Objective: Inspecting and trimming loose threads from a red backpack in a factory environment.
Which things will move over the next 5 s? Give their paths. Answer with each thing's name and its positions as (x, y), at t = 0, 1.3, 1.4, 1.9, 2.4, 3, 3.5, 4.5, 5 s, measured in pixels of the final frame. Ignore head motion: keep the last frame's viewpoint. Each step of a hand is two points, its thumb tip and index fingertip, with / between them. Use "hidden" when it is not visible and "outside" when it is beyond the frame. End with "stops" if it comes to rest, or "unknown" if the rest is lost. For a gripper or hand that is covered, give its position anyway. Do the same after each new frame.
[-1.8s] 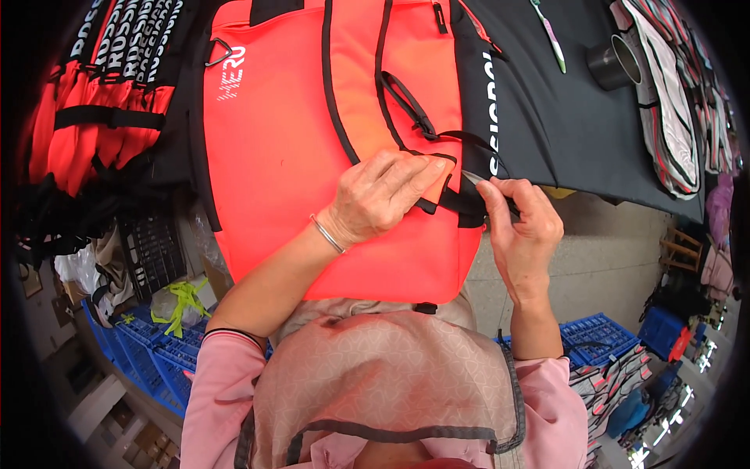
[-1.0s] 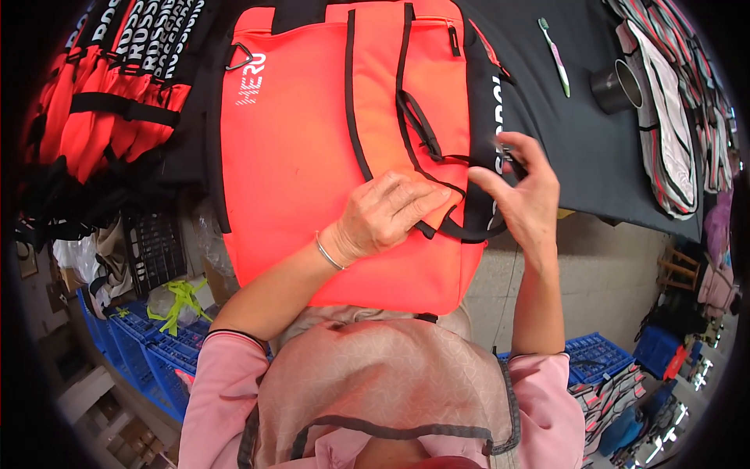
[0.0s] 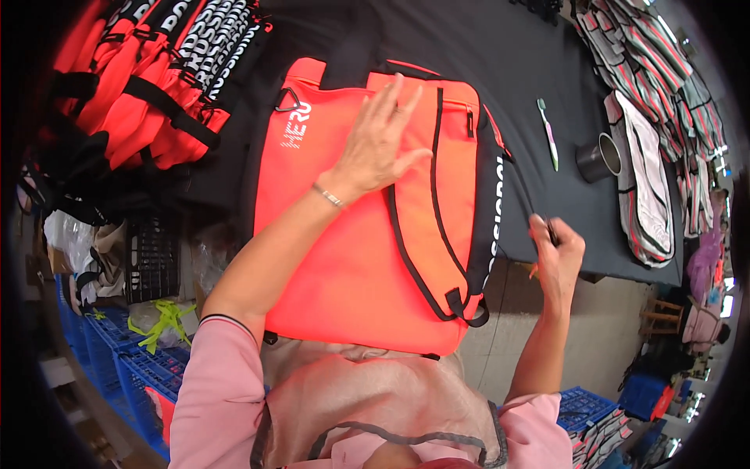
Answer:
red backpack with black straps: (375, 205) (369, 206) (369, 204) (367, 198) (375, 191) (372, 208) (394, 213) (382, 209) (382, 212)
metal thread snips with black handles: (551, 231) (415, 85) (416, 85) (416, 86) (441, 74) (386, 141) (441, 177) (457, 255) (447, 251)
left hand: (424, 148)/(417, 99) (352, 63)/(332, 65) (336, 52)/(329, 58) (363, 68)/(335, 74) (340, 84)/(333, 101) (305, 27)/(319, 36) (406, 202)/(406, 183) (407, 243)/(417, 232) (404, 245)/(416, 234)
right hand: (537, 217)/(539, 242) (403, 82)/(406, 88) (405, 81)/(407, 88) (402, 78)/(403, 85) (427, 53)/(414, 58) (357, 138)/(358, 141) (415, 169)/(425, 167) (452, 252)/(453, 249) (442, 252)/(450, 252)

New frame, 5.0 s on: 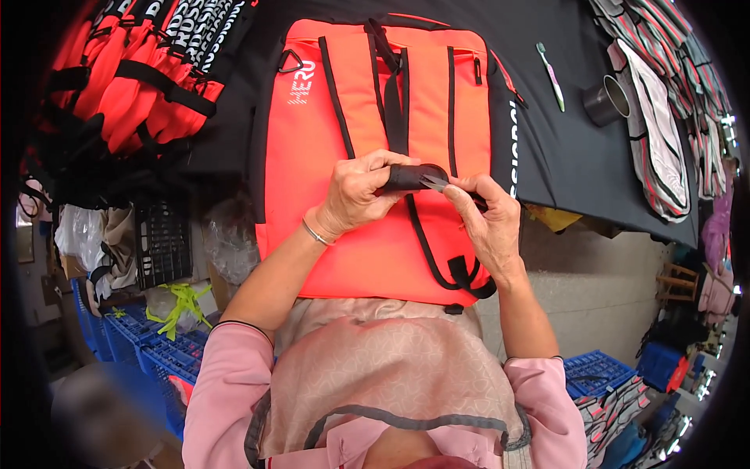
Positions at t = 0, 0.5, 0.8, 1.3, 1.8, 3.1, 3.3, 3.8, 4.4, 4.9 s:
red backpack with black straps: (380, 155) (379, 155) (374, 162) (377, 172) (372, 170) (379, 164) stops
metal thread snips with black handles: (452, 190) (456, 189) (466, 194) (464, 199) (455, 205) (473, 210) (462, 233) (455, 236) (459, 232) (460, 204)
left hand: (407, 188)/(417, 173) (406, 194)/(420, 177) (388, 219)/(406, 200) (356, 257)/(359, 228) (378, 221)/(380, 196) (384, 223)/(391, 223) (394, 229)/(403, 221) (388, 229)/(381, 234) (398, 224)/(403, 221) (412, 235)/(409, 219)
right hand: (447, 190)/(455, 191) (448, 188)/(456, 192) (459, 191)/(459, 194) (444, 199)/(444, 190) (432, 211)/(438, 214) (466, 216)/(471, 195) (458, 245)/(470, 226) (452, 246)/(463, 224) (450, 241)/(458, 226) (462, 210)/(457, 201)

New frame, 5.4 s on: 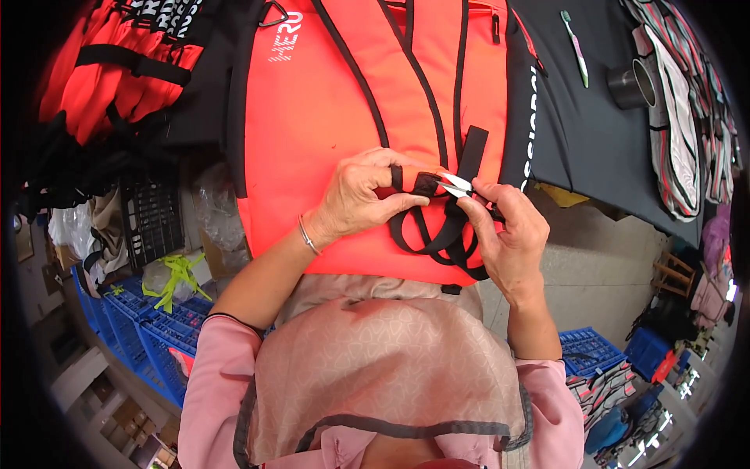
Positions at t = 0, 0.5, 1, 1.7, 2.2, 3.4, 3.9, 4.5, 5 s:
red backpack with black straps: (376, 127) (375, 127) (375, 127) (375, 126) (375, 128) (374, 127) (397, 102) (421, 100) (404, 107)
metal thread snips with black handles: (469, 191) (462, 189) (468, 186) (468, 175) (450, 204) (455, 213) (390, 198) (395, 155) (486, 169)
left hand: (418, 203)/(427, 181) (419, 207)/(427, 181) (417, 210)/(427, 181) (424, 200)/(430, 178) (421, 191)/(431, 170) (417, 173)/(425, 161) (370, 159)/(364, 164) (381, 143)/(386, 147) (393, 147)/(371, 162)
right hand: (464, 202)/(478, 187) (460, 199)/(475, 184) (469, 190)/(470, 181) (465, 181)/(474, 172) (448, 200)/(454, 160) (449, 187)/(448, 164) (405, 174)/(406, 159) (412, 155)/(422, 141) (464, 151)/(466, 160)

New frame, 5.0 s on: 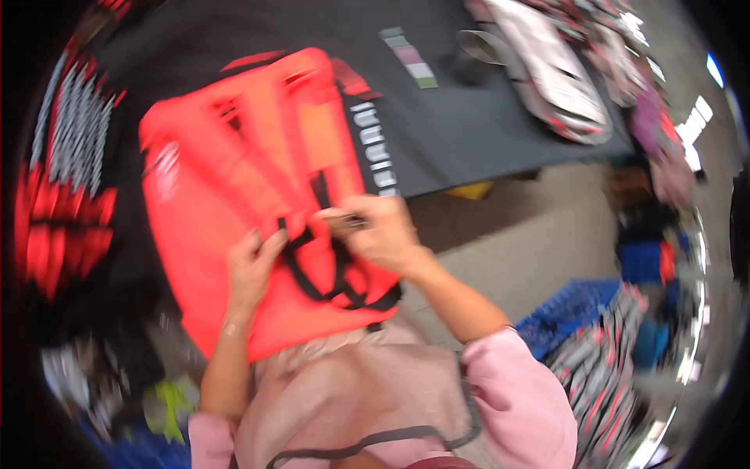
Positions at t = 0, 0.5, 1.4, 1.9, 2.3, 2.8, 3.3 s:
red backpack with black straps: (267, 202) (251, 222) (283, 191) (287, 197) (275, 198) (255, 218) (254, 227)
metal thread snips with black handles: (347, 222) (329, 265) (257, 255) (263, 250) (250, 244) (338, 220) (327, 215)
left hand: (278, 236)/(267, 256) (287, 240)/(293, 231) (246, 228)/(259, 227) (254, 234)/(256, 229) (239, 233)/(251, 225) (288, 242)/(294, 233) (293, 247)/(297, 238)
right hand: (320, 217)/(329, 222) (312, 251)/(308, 230) (275, 241)/(278, 223) (270, 237)/(275, 227) (265, 242)/(267, 227) (323, 237)/(333, 211) (320, 218)/(333, 212)

